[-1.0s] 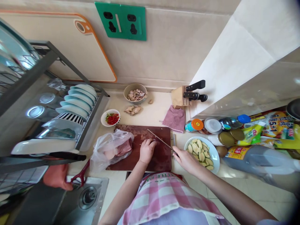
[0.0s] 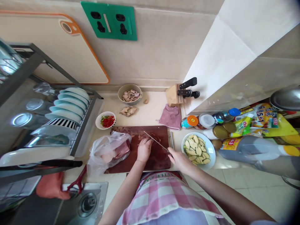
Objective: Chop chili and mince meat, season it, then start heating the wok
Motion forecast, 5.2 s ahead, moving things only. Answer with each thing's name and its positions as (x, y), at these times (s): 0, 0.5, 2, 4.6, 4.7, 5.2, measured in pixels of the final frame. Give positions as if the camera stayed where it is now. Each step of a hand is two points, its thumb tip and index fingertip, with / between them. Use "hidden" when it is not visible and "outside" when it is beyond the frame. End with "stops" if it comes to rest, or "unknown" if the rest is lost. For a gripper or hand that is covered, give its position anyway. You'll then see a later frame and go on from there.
black-handled cleaver: (158, 143) (157, 141) (150, 142) (151, 137) stops
plastic bag of meat: (110, 153) (110, 153) (112, 150) (127, 178) (134, 188) outside
left hand: (152, 142)/(154, 141) (150, 142)/(152, 141) (97, 156)/(94, 155) (123, 192)/(126, 173) (125, 205)/(127, 185) outside
right hand: (167, 154)/(166, 152) (165, 152)/(164, 150) (159, 155)/(157, 148) (136, 194)/(144, 197) (147, 205)/(157, 207) outside

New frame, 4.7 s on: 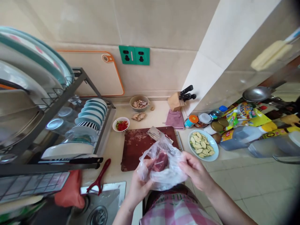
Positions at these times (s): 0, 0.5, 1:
plastic bag of meat: (162, 164) outside outside
left hand: (157, 177)/(156, 161) outside outside
right hand: (178, 162)/(184, 167) outside outside

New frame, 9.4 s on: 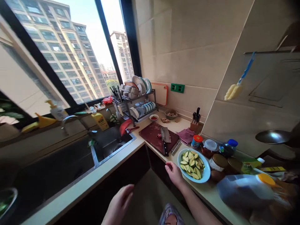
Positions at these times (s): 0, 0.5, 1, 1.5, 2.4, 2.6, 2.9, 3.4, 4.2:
black-handled cleaver: (165, 139) (167, 133) (169, 136) (166, 137) (166, 128) (166, 135) (166, 129) (167, 130) (165, 135)
piece of raw meat: (158, 136) (158, 136) hidden hidden (165, 135) (165, 135) (164, 135) (165, 136) hidden
right hand: (166, 165)/(165, 165) (167, 140)/(168, 135) (167, 142)/(168, 142) (167, 144)/(167, 144) (166, 134)/(166, 134) (166, 140)/(166, 141) (165, 135)/(166, 135) (166, 135)/(166, 136) (164, 141)/(165, 141)

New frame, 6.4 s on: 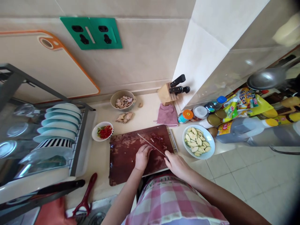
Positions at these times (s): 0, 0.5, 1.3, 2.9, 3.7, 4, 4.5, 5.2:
black-handled cleaver: (153, 146) (154, 147) (142, 139) (153, 140) (157, 152) (154, 149) (152, 145) (154, 145)
right hand: (164, 158)/(163, 157) (166, 159)/(165, 158) (158, 151)/(157, 149) (161, 151)/(161, 151) (173, 166)/(171, 165) (171, 163)/(168, 162) (166, 156)/(164, 156) (171, 159)/(169, 159)

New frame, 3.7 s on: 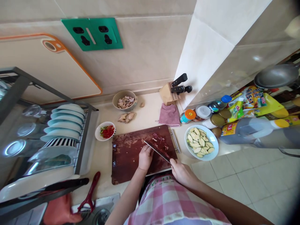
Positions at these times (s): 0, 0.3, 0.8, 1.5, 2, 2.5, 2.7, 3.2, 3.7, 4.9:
black-handled cleaver: (158, 153) (155, 149) (154, 146) (156, 145) (148, 136) (161, 149) (146, 143) (147, 145) (151, 147) (155, 150)
right hand: (175, 166)/(172, 166) (173, 164)/(169, 163) (168, 156)/(165, 156) (173, 160)/(171, 160) (159, 145)/(158, 145) (176, 157)/(174, 158) (165, 150)/(163, 150) (165, 150)/(163, 150) (166, 151)/(164, 151) (168, 155)/(166, 155)

